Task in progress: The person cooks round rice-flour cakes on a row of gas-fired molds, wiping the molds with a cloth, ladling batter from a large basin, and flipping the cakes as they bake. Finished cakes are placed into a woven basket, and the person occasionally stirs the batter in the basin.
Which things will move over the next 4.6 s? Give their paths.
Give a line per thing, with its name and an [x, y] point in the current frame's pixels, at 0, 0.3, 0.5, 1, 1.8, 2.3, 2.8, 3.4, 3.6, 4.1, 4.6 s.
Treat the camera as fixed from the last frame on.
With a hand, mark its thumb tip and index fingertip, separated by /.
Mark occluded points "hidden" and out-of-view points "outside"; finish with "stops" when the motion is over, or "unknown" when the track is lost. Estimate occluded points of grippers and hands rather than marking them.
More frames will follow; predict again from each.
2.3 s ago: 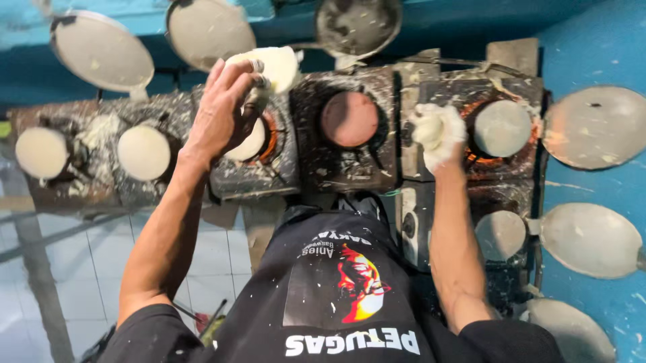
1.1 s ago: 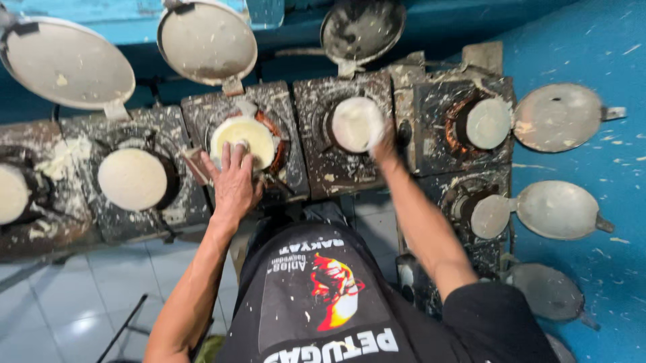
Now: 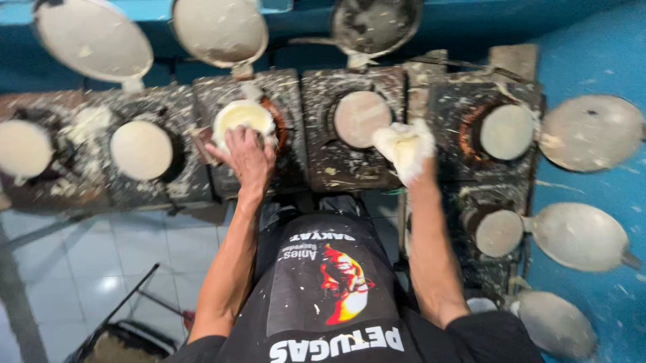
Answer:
lump of white dough: [406, 149] [415, 146] [372, 144] [249, 131] [271, 123] [265, 119] [291, 112] [260, 150] [232, 170] [205, 201] [222, 198]
stack of thin round cakes: [243, 126] [188, 112] [103, 87] [143, 155] [150, 152] [152, 152] [148, 151] [72, 125] [7, 123] [24, 150] [23, 154]
left hand: [267, 146]/[252, 128] [176, 120]/[170, 112] [130, 130]/[112, 117] [156, 191]/[150, 179] [147, 182]/[151, 162] [157, 192]/[157, 168] [182, 184]/[157, 161] [57, 140]/[53, 127] outside [58, 183]/[45, 164] [192, 181]/[170, 145]
right hand: [430, 121]/[409, 125] [427, 126]/[416, 119] [379, 121]/[367, 119] [233, 150]/[234, 132] [251, 123]/[262, 107] [245, 131]/[259, 113] [311, 85]/[291, 88] [270, 125]/[254, 119] [243, 147]/[223, 143] [214, 186]/[204, 177] [216, 194]/[219, 174]

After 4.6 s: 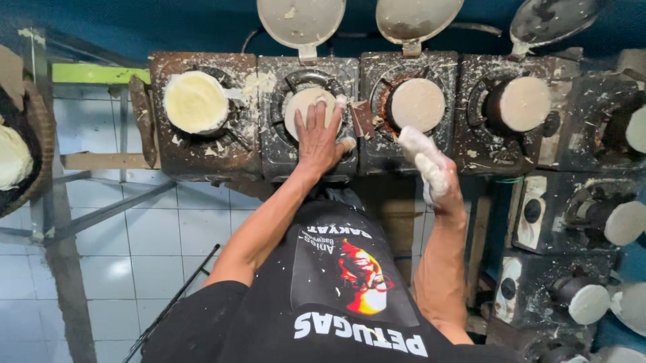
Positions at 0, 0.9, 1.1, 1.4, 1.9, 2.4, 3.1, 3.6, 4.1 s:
lump of white dough: [424, 156] [479, 179] [473, 177] [473, 179] [459, 176] [452, 171] [353, 175] [355, 170] [361, 166]
thin round cake: [311, 112] [311, 112] [311, 112] [315, 112] [316, 105] [167, 63] hidden hidden hidden
left hand: [342, 146]/[336, 106] [334, 121]/[313, 113] [336, 117]/[319, 106] [318, 134]/[305, 118] [309, 117]/[301, 110] [145, 59]/[133, 42] [227, 139]/[215, 112] [209, 126]/[204, 112] [205, 122]/[201, 118]
right hand: [431, 151]/[413, 135] [507, 174]/[478, 163] [529, 165]/[508, 150] [514, 177]/[484, 158] [486, 165]/[459, 149] [479, 155]/[457, 143] [373, 167]/[355, 152] [381, 173]/[356, 160] [388, 148]/[358, 140]

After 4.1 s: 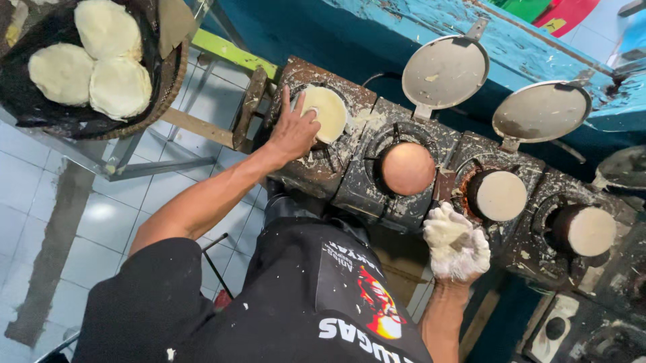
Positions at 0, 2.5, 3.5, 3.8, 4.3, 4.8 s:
lump of white dough: [448, 235] [426, 163] [430, 175] [433, 176] [457, 190] [480, 186]
stack of thin round cakes: [320, 114] [127, 92] stops
left hand: [312, 134]/[310, 129] [291, 168]/[299, 158] [366, 202]/[371, 177] [363, 197]/[368, 177] [362, 196]/[366, 174] [362, 203]/[371, 187]
right hand: [483, 230]/[455, 211] [404, 167]/[410, 161] [421, 171]/[426, 159] [403, 166]/[408, 162] [497, 187]/[472, 176] [483, 166]/[471, 156]

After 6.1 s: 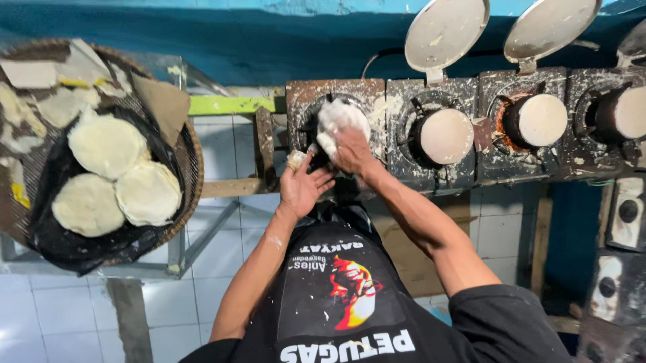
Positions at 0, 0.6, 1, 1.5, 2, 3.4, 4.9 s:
lump of white dough: [338, 121] [342, 119] [377, 109] [374, 99] [478, 151] outside outside
left hand: [292, 158]/[314, 148] [291, 156]/[311, 147] [292, 164]/[305, 153] [293, 172]/[302, 159] [320, 190]/[326, 177] outside outside
right hand: [327, 130]/[327, 110] [337, 122]/[336, 104] [412, 75]/[387, 75] [380, 92]/[362, 84] [481, 140]/[454, 137] outside outside

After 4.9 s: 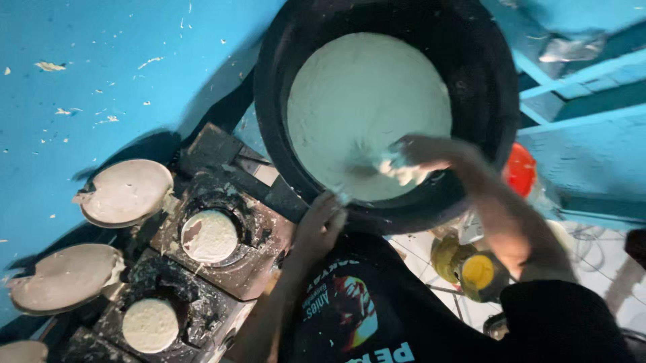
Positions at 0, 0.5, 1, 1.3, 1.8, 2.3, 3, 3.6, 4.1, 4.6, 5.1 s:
lump of white dough: [396, 164] [465, 24] [408, 113] [393, 119] [324, 171] [184, 230] [214, 265] [170, 262] [215, 232] [177, 302] [132, 338]
small stack of thin round cakes: [210, 236] [210, 236] [210, 236] [202, 234] [120, 267] [139, 319] [150, 313] [145, 319] [138, 318] outside outside
left hand: [340, 218]/[340, 204] [283, 264]/[282, 253] [227, 268]/[217, 257] [234, 251]/[215, 239] [121, 283]/[106, 280] [166, 324]/[152, 322] [182, 317]/[157, 313] [172, 341]/[157, 323] [153, 336]/[140, 326] outside outside
right hand: [394, 168]/[388, 165] outside [409, 91]/[394, 84] [410, 98]/[389, 106] [332, 143]/[305, 156] [182, 252]/[165, 241] [214, 276]/[191, 261] [169, 260]/[153, 245] [211, 233]/[202, 228] [169, 310]/[158, 305] [138, 358]/[113, 356]

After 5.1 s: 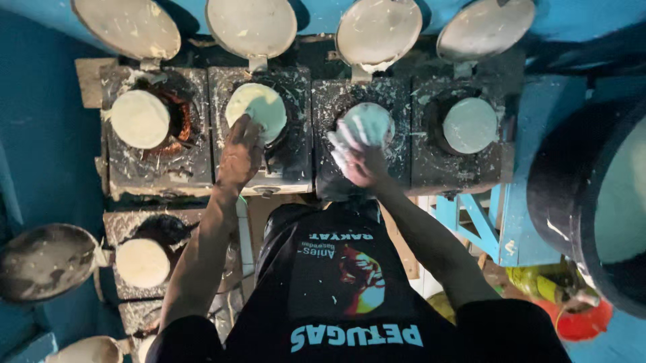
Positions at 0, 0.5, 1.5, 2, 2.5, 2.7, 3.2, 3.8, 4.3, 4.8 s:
lump of white dough: [358, 131] [344, 151] [436, 80] [438, 130] [387, 166] [384, 158] [395, 171] [376, 112] [373, 120] [397, 125]
left hand: [261, 140]/[261, 122] [281, 148]/[268, 118] [250, 153]/[261, 122] [252, 134]/[258, 119] [270, 145]/[257, 121] [287, 136]/[263, 112] [288, 134]/[265, 111] [288, 114]/[262, 102] [290, 110]/[259, 101] [275, 136]/[262, 108]
right hand: [337, 147]/[336, 126] [332, 163]/[329, 142] [438, 70]/[419, 62] [495, 108]/[441, 121] [422, 137]/[382, 148] [414, 139]/[376, 149] [422, 149]/[384, 159] [383, 101]/[353, 100] [394, 101]/[367, 93] [414, 117]/[385, 120]

